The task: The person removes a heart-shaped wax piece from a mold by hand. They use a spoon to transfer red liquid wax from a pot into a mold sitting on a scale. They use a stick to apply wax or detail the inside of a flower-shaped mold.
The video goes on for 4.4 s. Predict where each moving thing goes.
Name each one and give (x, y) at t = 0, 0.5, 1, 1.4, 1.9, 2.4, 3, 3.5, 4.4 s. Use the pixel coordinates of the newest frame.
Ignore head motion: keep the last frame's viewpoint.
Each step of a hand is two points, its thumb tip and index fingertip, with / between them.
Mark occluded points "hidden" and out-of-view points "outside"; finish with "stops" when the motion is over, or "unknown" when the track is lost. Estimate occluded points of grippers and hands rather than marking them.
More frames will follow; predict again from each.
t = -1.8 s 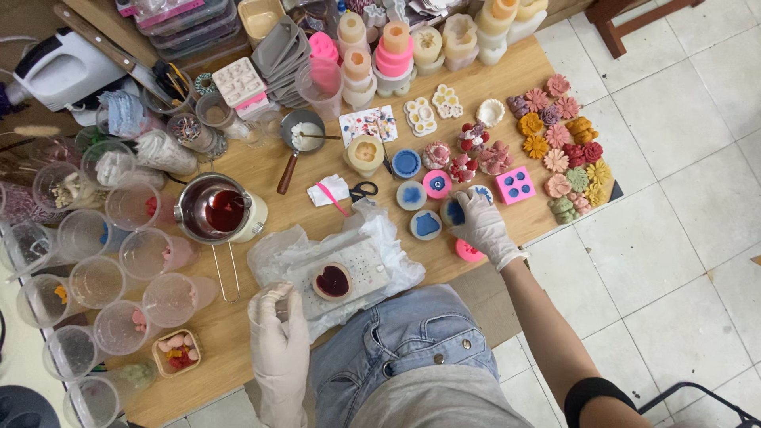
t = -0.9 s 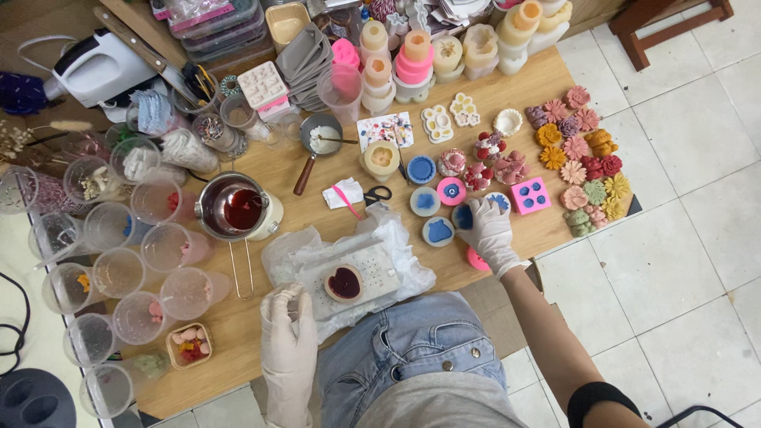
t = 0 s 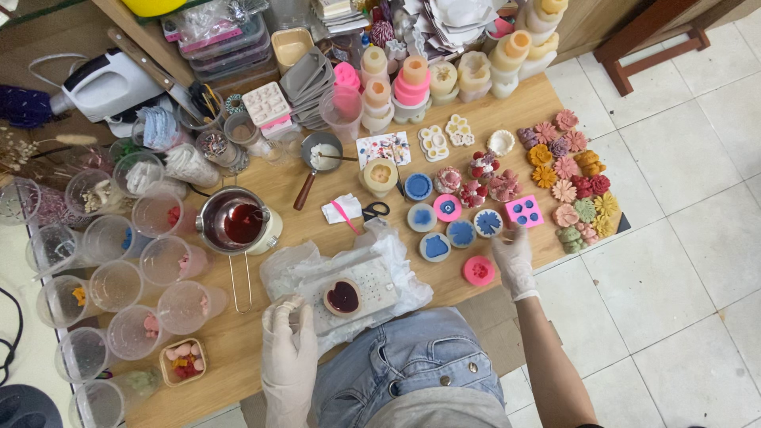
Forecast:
left hand: (309, 314)/(299, 301) (310, 313)/(301, 301) (322, 305)/(310, 290) (318, 305)/(303, 292) (317, 304)/(308, 291) (317, 306)/(308, 293) (308, 312)/(297, 299) (273, 329)/(263, 320) (233, 364)/(227, 355)
right hand: (492, 237)/(513, 223) (548, 205)/(535, 204) (536, 207)/(526, 206) (511, 213)/(525, 205) (506, 211)/(524, 206) (506, 219)/(519, 204) (502, 216)/(508, 216) (430, 223)/(437, 218) (233, 216)/(231, 207)

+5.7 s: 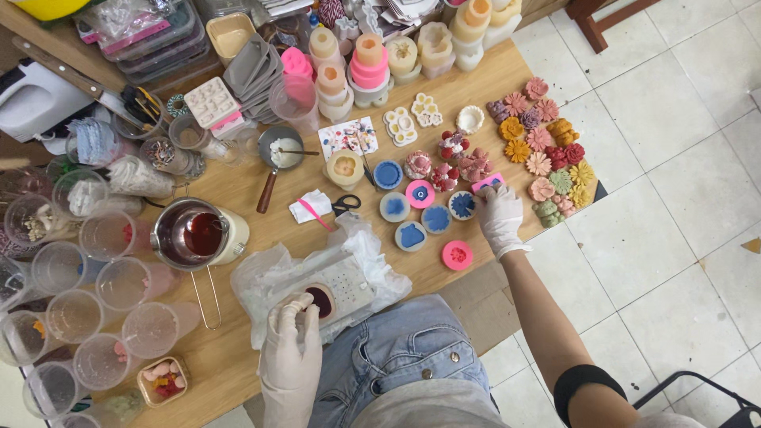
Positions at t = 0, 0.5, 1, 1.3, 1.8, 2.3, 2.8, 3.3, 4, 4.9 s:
left hand: (314, 314)/(303, 301) (299, 319)/(289, 307) (238, 362)/(231, 356) (227, 381)/(215, 369) (259, 349)/(247, 336) (302, 336)/(291, 319) (311, 327)/(301, 310) (312, 326)/(300, 310) (307, 329)/(297, 312) (298, 336)/(287, 318)
right hand: (474, 200)/(479, 196) (486, 225)/(491, 227) (212, 243)/(206, 231) (207, 250)/(192, 236) (477, 253)/(486, 247) (477, 242)/(486, 235) (487, 237)/(498, 232) (478, 221)/(493, 218) (453, 233)/(459, 221) (435, 249)/(441, 245)

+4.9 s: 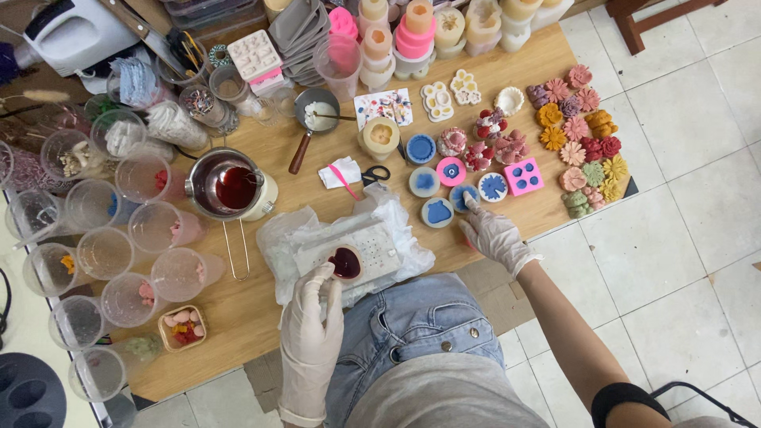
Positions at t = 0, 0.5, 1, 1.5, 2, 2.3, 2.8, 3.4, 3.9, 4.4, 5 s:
left hand: (336, 288)/(328, 268) (334, 289)/(326, 270) (333, 289)/(323, 270) (334, 290)/(324, 270) (333, 290)/(324, 270) (332, 290)/(322, 270) (328, 288)/(318, 269) (329, 282)/(318, 265) (322, 285)/(312, 267) (323, 285)/(313, 268) (327, 282)/(318, 266)
right hand: (463, 225)/(469, 223) (464, 225)/(470, 208) (475, 222)/(485, 218) (457, 238)/(469, 231) (439, 249)/(448, 240) (443, 248)/(449, 224) (417, 215)/(430, 210) (437, 200)/(453, 202) (415, 178)/(426, 180) (432, 175)/(439, 174) (474, 269)/(482, 269)

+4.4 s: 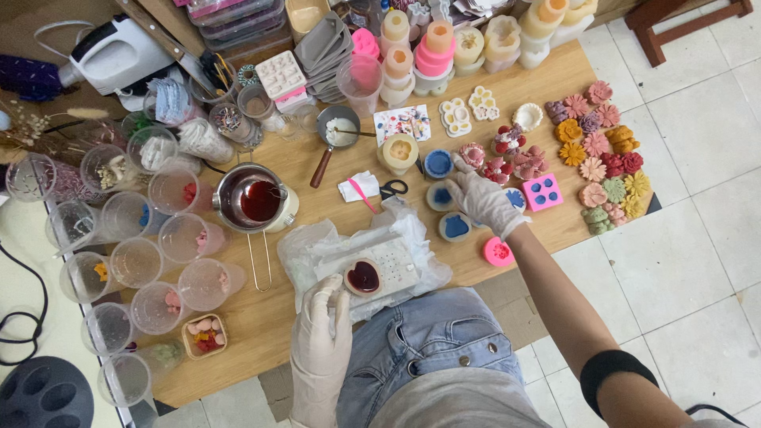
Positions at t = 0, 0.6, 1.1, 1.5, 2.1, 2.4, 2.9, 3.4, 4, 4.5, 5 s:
steel melting pot with wire handle: (250, 197) (250, 197) (250, 197) (250, 197) (240, 188) (228, 196) (271, 219) (313, 263) (316, 274) (314, 280) (317, 282)
small metal spoon: hidden hidden (261, 196) (261, 196) (245, 186) (229, 195) (250, 210) (302, 251) (323, 261) (329, 272) (337, 273)
left hand: (343, 298)/(334, 281) (347, 296)/(339, 279) (231, 318)/(218, 308) (227, 274)/(204, 270) (219, 241)/(245, 238) (212, 250)/(246, 255) (235, 302)/(274, 314) (279, 357)/(308, 371) (284, 368)/(308, 377) stops
right hand: (450, 187)/(457, 186) (492, 283)/(499, 282) (383, 234)/(387, 216) (249, 204)/(265, 179) (219, 177)/(208, 166) (218, 190)/(207, 185) (236, 214)/(222, 208) (311, 276)/(287, 272) (323, 261)/(320, 264) (330, 262)/(325, 265) (340, 264)/(336, 262)

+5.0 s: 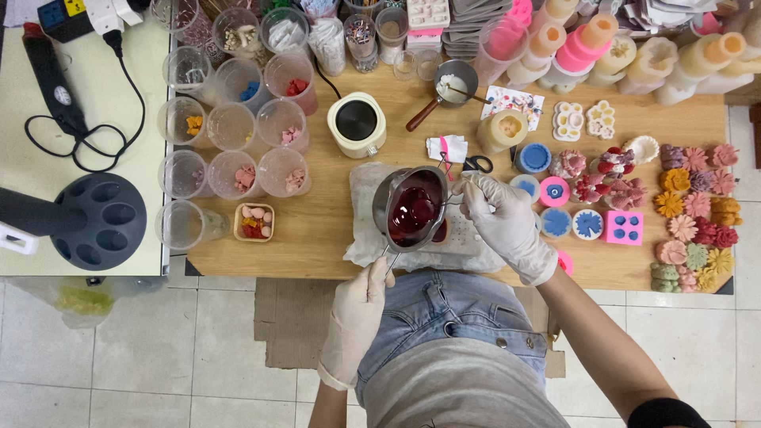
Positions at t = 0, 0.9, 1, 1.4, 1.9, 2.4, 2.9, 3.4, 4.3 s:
small metal spoon: (434, 207) (451, 224) (450, 226) (453, 224) (426, 192) (431, 198) (439, 204) (453, 222) (451, 218)
left hand: (383, 265)/(389, 279) (370, 258)/(375, 268) (369, 258)/(376, 269) (370, 259)/(376, 271) (378, 259)/(382, 272) (383, 261)/(387, 273) (378, 258)/(380, 273) (369, 255)/(373, 264) (366, 257)/(371, 268)
right hand: (467, 189)/(459, 187) (478, 227)/(473, 222) (476, 234)/(467, 223) (466, 245)/(461, 237) (451, 201)/(450, 189) (461, 184)/(455, 183) (473, 187)/(464, 192) (486, 206)/(476, 214) (468, 237)/(465, 224)

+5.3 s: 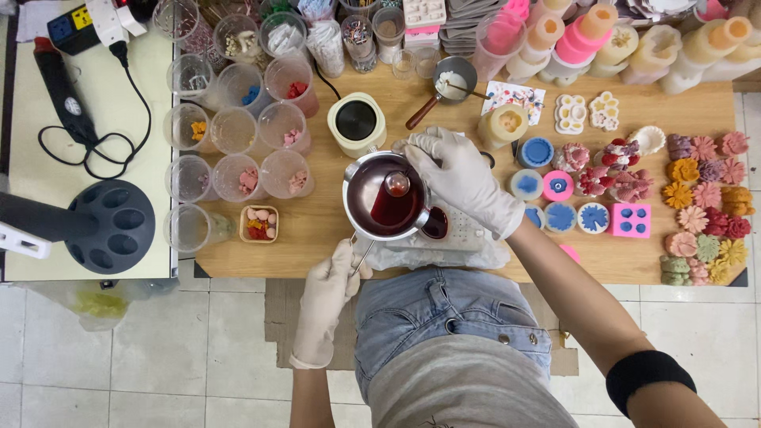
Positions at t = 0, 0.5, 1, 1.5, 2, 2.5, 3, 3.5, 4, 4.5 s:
steel melting pot with wire handle: (385, 196) (368, 134) (356, 92) stops
small metal spoon: (401, 177) (360, 95) stops
heart mold with red wax: (434, 224) (434, 224) (434, 224) (439, 209) (436, 213) (433, 213) (442, 212) (506, 204) (578, 219) (604, 242)
left hand: (344, 243)/(367, 274) (340, 187)/(364, 211) (346, 142)/(371, 161) (352, 144)/(377, 152) (344, 191)/(328, 191) (326, 204)/(314, 195) (317, 209)/(309, 198) (332, 200)/(324, 185) (368, 187)/(354, 168) (386, 185)/(367, 162)
right hand: (409, 152)/(405, 144) (468, 131)/(457, 119) (468, 218)/(480, 174) (431, 237)/(435, 172) (426, 219)/(419, 195) (423, 212)/(418, 195) (434, 220)/(434, 196) (509, 207)/(505, 183) (580, 226)/(587, 202) (606, 249)/(610, 221)

